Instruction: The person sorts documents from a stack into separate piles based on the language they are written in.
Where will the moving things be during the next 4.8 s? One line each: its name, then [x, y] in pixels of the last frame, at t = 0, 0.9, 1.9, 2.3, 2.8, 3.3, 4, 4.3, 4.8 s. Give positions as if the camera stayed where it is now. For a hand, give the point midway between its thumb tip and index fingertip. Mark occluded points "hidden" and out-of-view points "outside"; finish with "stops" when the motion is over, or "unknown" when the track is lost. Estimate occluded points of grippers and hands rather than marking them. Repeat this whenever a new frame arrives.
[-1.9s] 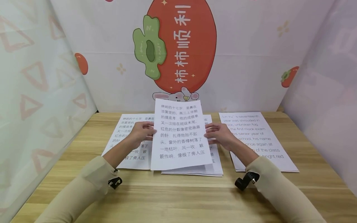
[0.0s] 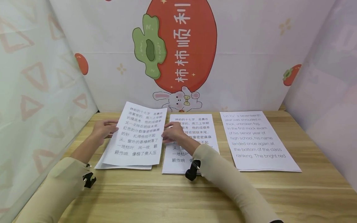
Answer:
left hand: [116, 125] [114, 125] [162, 134] [164, 134] [164, 133] [164, 133] stops
right hand: [162, 133] [160, 133] [204, 131] [220, 131] [221, 133] [222, 132] [219, 134] stops

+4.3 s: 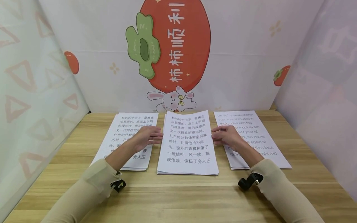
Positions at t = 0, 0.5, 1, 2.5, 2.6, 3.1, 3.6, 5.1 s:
white sheet with Chinese text: [187, 139] [187, 139] [187, 139] [190, 136] [190, 136] [186, 137] [176, 135] [138, 134]
left hand: [159, 130] [160, 130] [163, 132] [164, 133] [164, 133] [160, 132] [150, 130] [113, 127]
right hand: [213, 134] [213, 134] [211, 134] [214, 133] [214, 133] [210, 133] [202, 129] [162, 128]

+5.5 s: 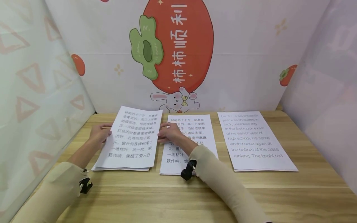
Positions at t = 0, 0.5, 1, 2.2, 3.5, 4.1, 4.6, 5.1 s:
left hand: [110, 129] [109, 130] [113, 127] [159, 134] [161, 133] [163, 133] [166, 136] [168, 137]
right hand: [158, 131] [158, 132] [160, 131] [215, 129] [219, 132] [219, 133] [216, 133] [214, 134]

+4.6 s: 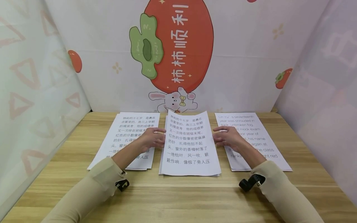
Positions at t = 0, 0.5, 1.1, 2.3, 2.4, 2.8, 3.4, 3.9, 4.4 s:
white sheet with Chinese text: [189, 139] [189, 140] [190, 138] [172, 127] [170, 128] [161, 130] [150, 129] [138, 131] [131, 134]
left hand: [165, 136] [166, 137] [166, 135] [146, 128] [144, 128] [136, 128] [124, 127] [113, 128] [106, 129]
right hand: [215, 133] [213, 135] [214, 134] [199, 126] [196, 126] [187, 126] [175, 126] [163, 129] [157, 131]

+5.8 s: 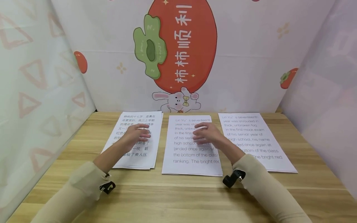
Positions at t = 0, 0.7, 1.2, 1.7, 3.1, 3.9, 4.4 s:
white sheet with English text: [191, 142] [191, 142] [192, 142] [193, 142] [193, 142] [194, 141] [199, 140]
left hand: [147, 130] [163, 136] stops
right hand: [195, 130] [223, 132] [223, 134] [223, 134] [222, 135] [217, 136] [221, 138]

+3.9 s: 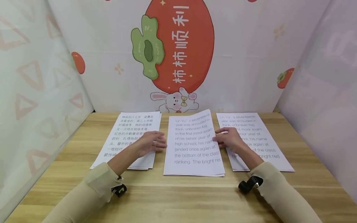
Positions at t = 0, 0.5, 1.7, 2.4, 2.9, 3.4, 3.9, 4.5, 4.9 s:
white sheet with English text: [192, 141] [197, 140] [197, 135] [213, 135] [227, 136] [242, 136] [252, 138] [254, 139] [252, 141]
left hand: [163, 136] [162, 135] [171, 135] [188, 131] [201, 131] [215, 132] [226, 135] [230, 137] [226, 137]
right hand: [215, 136] [219, 137] [222, 134] [238, 128] [252, 129] [266, 130] unknown

